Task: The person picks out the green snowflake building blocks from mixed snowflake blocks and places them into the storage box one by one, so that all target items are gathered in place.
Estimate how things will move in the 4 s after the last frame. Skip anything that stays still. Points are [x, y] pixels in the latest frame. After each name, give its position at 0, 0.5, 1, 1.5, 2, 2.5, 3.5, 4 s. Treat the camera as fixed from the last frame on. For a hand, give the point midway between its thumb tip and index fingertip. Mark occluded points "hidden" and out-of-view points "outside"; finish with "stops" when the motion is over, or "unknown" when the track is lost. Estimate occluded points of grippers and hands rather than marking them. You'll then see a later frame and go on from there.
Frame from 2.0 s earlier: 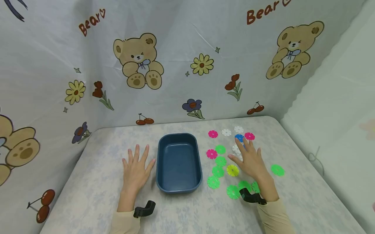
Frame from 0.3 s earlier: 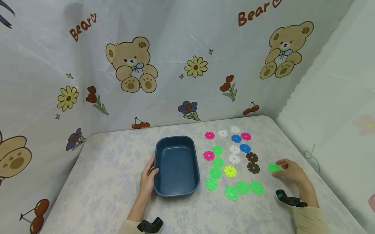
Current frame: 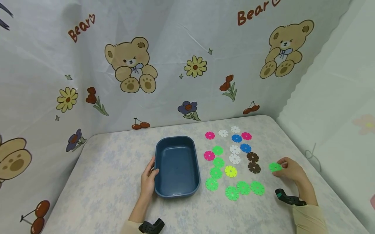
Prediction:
green snowflake block: [275, 167] [268, 165] [230, 144] [187, 141] [171, 147] [168, 153] stops
right hand: [279, 169] [275, 163] [237, 144] [193, 141] [177, 147] [174, 152] [173, 148] [198, 139]

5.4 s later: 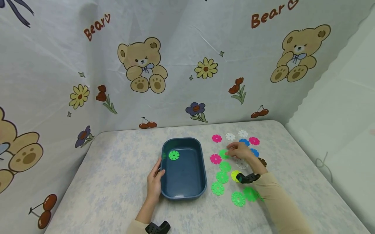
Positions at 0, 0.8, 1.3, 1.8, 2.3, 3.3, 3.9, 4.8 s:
green snowflake block: [224, 154] [225, 153] [222, 145] [200, 146] [180, 155] [174, 166] stops
right hand: [229, 151] [229, 153] [229, 143] [207, 145] [186, 154] [179, 164] [180, 164] [225, 154]

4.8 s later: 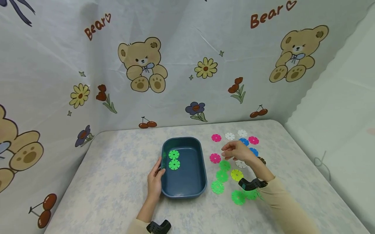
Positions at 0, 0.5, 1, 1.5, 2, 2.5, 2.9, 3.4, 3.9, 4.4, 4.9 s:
green snowflake block: [225, 166] [225, 166] [225, 166] [226, 165] [214, 156] [188, 162] [178, 169] [176, 176] stops
right hand: [225, 153] [229, 163] [228, 166] [231, 164] [220, 155] [194, 161] [184, 167] [181, 174] [180, 176] [186, 165] [220, 164]

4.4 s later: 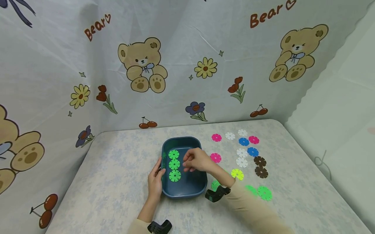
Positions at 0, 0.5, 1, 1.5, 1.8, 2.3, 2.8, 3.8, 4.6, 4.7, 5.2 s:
green snowflake block: [222, 176] [222, 176] [222, 176] [222, 175] [223, 175] [220, 160] [195, 162] [176, 188] stops
right hand: [186, 164] [220, 164] [225, 174] [227, 177] [228, 174] [223, 158] [200, 161] [180, 187] [198, 170] [206, 169] [221, 184]

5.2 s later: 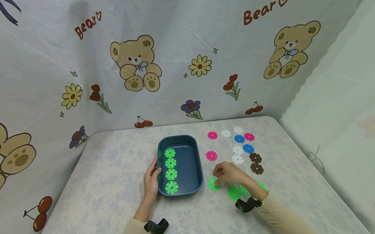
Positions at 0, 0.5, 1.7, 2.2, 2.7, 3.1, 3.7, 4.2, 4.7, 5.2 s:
green snowflake block: [214, 184] [214, 184] [193, 164] [185, 181] [185, 185] stops
right hand: [217, 182] [217, 186] [196, 161] [187, 178] [187, 182] [188, 182] [187, 172] [222, 179] [234, 193] [236, 194]

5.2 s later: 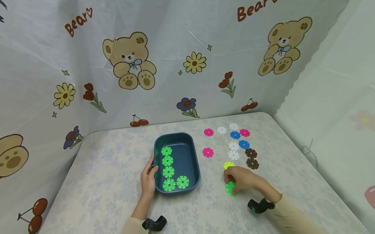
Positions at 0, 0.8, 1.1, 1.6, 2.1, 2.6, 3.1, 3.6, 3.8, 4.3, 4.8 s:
green snowflake block: [231, 189] [213, 165] [197, 159] [179, 165] [179, 168] stops
right hand: [233, 190] [214, 162] [198, 156] [180, 162] [180, 165] [181, 165] [182, 163] [212, 160] [227, 165] [242, 181] [244, 182]

